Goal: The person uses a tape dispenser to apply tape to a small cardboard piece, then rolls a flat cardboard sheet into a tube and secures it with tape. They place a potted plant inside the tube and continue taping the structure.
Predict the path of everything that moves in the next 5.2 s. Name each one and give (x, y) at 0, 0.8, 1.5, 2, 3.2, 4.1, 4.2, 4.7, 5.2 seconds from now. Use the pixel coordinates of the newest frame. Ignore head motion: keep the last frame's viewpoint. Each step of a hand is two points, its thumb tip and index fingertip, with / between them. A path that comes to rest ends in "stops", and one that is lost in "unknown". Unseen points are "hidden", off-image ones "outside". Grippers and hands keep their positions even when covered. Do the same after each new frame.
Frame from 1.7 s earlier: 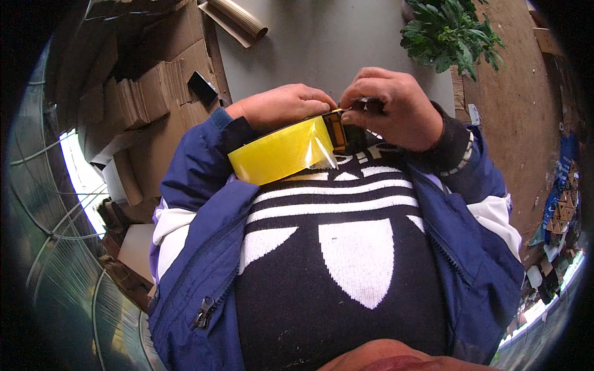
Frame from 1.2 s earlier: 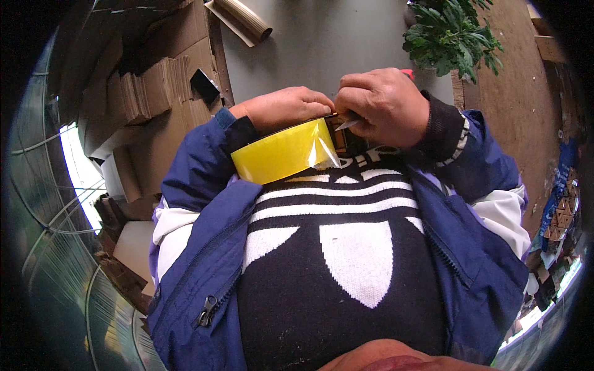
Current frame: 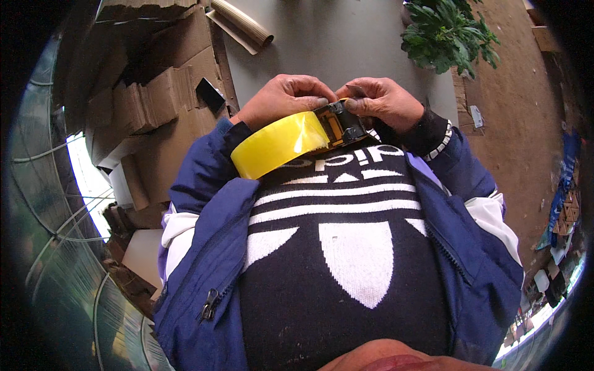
red utility knife: (351, 98) (344, 96) (346, 96) (347, 99) (343, 101) (338, 108) (338, 108) (335, 106) (342, 96)
left hand: (324, 99)/(332, 99) (311, 112)/(318, 106) (321, 111)/(324, 108) (322, 117)/(320, 115) (316, 103)/(316, 98) (320, 113)/(322, 105) (321, 113)/(323, 105) (325, 109)/(322, 101) (318, 99)/(322, 94)
right hand: (345, 103)/(335, 98) (329, 106)/(329, 111) (332, 107)/(332, 108) (335, 109)/(334, 108) (346, 106)/(346, 104) (340, 108)/(341, 108) (341, 108)/(341, 107) (339, 107)/(343, 106) (342, 95)/(345, 100)

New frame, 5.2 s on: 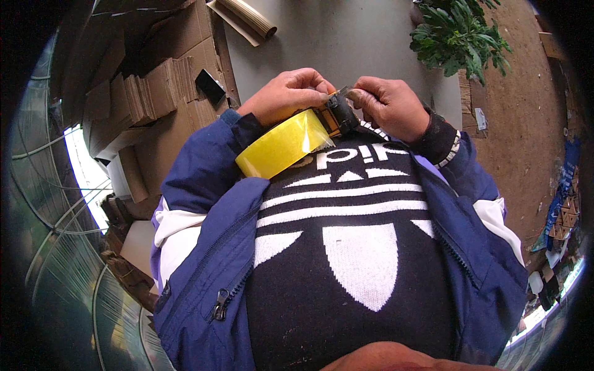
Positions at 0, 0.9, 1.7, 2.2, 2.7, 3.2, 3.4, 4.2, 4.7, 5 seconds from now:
tape dispenser with yellow tape roll: (298, 138) (301, 134) (297, 128) (297, 130) (298, 129) (300, 127) (300, 126) (299, 123) (300, 122) (304, 128)
red utility knife: (351, 94) (358, 82) (359, 90) (357, 93) (364, 109) hidden hidden hidden (366, 110) (365, 91)
left hand: (326, 96)/(330, 90) (312, 66)/(322, 78) (318, 95)/(328, 87) (313, 94)/(327, 88) (316, 93)/(329, 84) (321, 98)/(333, 87) (322, 96)/(335, 85) (321, 94)/(333, 84) (321, 90)/(333, 80) (330, 97)/(346, 80)
right hand: (351, 93)/(354, 98) (357, 82)/(358, 91) (358, 89)/(357, 101) (356, 94)/(352, 102) (367, 114)/(368, 106) (373, 120)/(369, 110) (374, 118)/(370, 109) (375, 119)/(368, 106) (381, 112)/(373, 99) (369, 96)/(372, 90)

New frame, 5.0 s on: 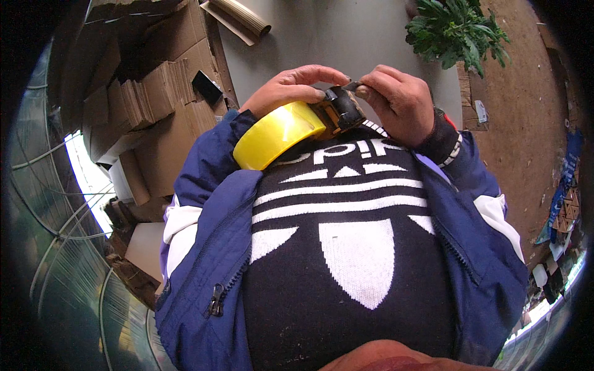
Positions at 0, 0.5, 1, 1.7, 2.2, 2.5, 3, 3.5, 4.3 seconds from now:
tape dispenser with yellow tape roll: (297, 127) (299, 123) (300, 127) (301, 124) (299, 130) (292, 126) (289, 119) (276, 121) (269, 111)
red utility knife: (355, 88) (367, 80) (366, 99) (368, 77) (351, 83) (365, 51) (411, 102) (449, 87) (464, 105)
left hand: (321, 95)/(338, 77) (320, 90)/(335, 75) (322, 96)/(336, 80) (328, 90)/(340, 79) (332, 82)/(338, 79) (317, 71)/(324, 79) (303, 78)/(320, 73) (297, 71)/(305, 72) (274, 51)/(291, 63)
right hand: (360, 92)/(363, 87) (364, 89)/(364, 87) (359, 103)/(363, 102) (359, 87)/(360, 89) (346, 83)/(356, 80) (371, 56)/(376, 59) (413, 84)/(406, 87) (443, 85)/(443, 85) (354, 102)/(348, 99)

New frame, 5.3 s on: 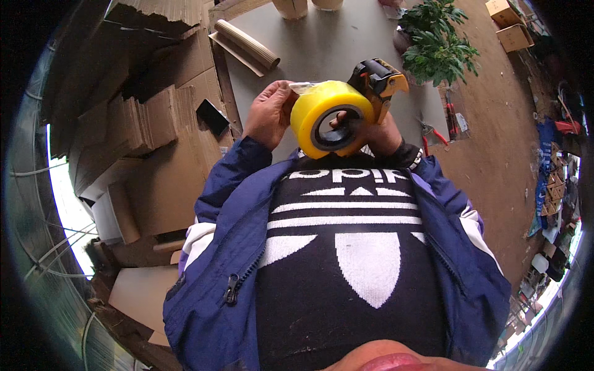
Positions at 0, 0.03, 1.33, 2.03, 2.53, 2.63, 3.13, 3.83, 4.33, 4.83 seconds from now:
tape dispenser with yellow tape roll: (348, 109) (347, 110) (360, 136) (366, 121) (394, 142) (393, 146) (379, 148) (391, 153) stops
red utility knife: (452, 118) (452, 118) (452, 118) (433, 110) (440, 109) (441, 109) (447, 121) (452, 134) (454, 141) (457, 135)
left hand: (283, 80)/(296, 85) (277, 81)/(293, 88) (367, 91)/(376, 85) (366, 67)/(378, 72) (411, 102)/(412, 105) (413, 109)/(414, 114) (403, 120)/(404, 127) (417, 136)/(413, 146) (416, 141)/(413, 151) (413, 135)/(414, 146)
right hand: (345, 122)/(340, 101) (346, 123)/(342, 101) (371, 155)/(354, 138) (430, 118)/(436, 113) (434, 116)/(430, 108) (436, 115)/(434, 110) (425, 127)/(425, 132) (425, 139)/(424, 138) (425, 147)/(420, 145) (428, 139)/(432, 143)

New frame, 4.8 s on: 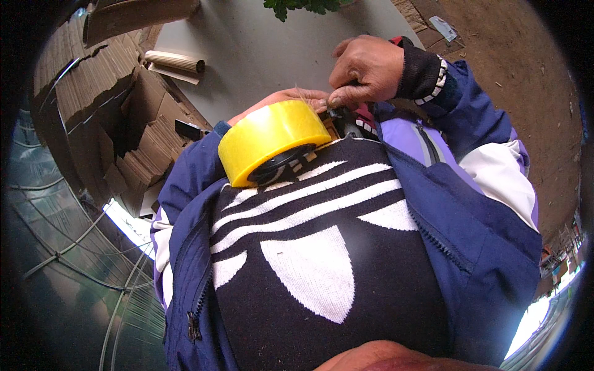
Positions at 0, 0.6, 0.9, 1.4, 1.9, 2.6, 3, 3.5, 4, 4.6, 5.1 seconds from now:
tape dispenser with yellow tape roll: (287, 141) (291, 146) (291, 146) (285, 142) (289, 149) (285, 142) (286, 147) stops
red utility knife: (332, 107) (331, 126) (331, 130) (326, 109) (331, 123) (334, 96) (335, 107) (338, 110) (338, 115) (341, 122) (342, 127)
left hand: (313, 104)/(337, 106) (319, 104)/(338, 113) (312, 106)/(330, 113) (310, 97)/(328, 103) (324, 109)/(342, 113) (319, 95)/(333, 98) (325, 104)/(339, 104) (329, 104)/(341, 109) (329, 107)/(343, 111) (329, 106)/(348, 110) (322, 98)/(344, 89)
right hand: (329, 104)/(358, 95) (334, 116)/(350, 104) (328, 124)/(346, 111) (327, 99)/(348, 96) (333, 122)/(344, 110) (340, 95)/(342, 94) (341, 110)/(344, 108) (343, 112)/(349, 116) (343, 117)/(348, 118) (343, 115)/(350, 118) (345, 129)/(347, 125)

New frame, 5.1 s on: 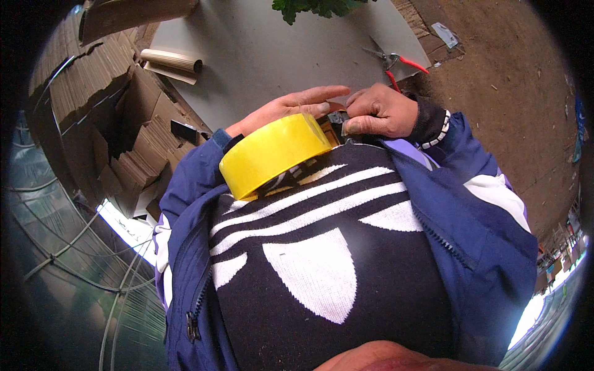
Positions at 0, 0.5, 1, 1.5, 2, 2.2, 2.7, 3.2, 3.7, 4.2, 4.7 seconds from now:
tape dispenser with yellow tape roll: (289, 152) (287, 150) (284, 153) (277, 148) (278, 144) (276, 139) (256, 108) (271, 95) (261, 102) (231, 136) (235, 141)
red utility knife: (345, 130) (334, 95) (340, 89) (342, 65) (404, 49) (397, 28) (418, 39) stops
left hand: (326, 101)/(345, 92) (323, 97)/(337, 95) (315, 93)/(331, 98) (314, 94)/(325, 97) (311, 92)/(325, 86) (305, 85)/(323, 78) (244, 44)/(272, 32) (166, 113)/(191, 108) (164, 150)/(190, 151) (202, 145)/(214, 150) (212, 159)/(204, 162)
right hand: (346, 132)/(346, 127) (337, 95)/(337, 97) (345, 89)/(347, 88) (347, 68)/(359, 69) (397, 34)/(405, 45) (394, 22)/(404, 28) (319, 110)/(292, 81) (277, 108)/(265, 71) (273, 126)/(266, 105) (255, 148)/(221, 114) (256, 146)/(228, 116)

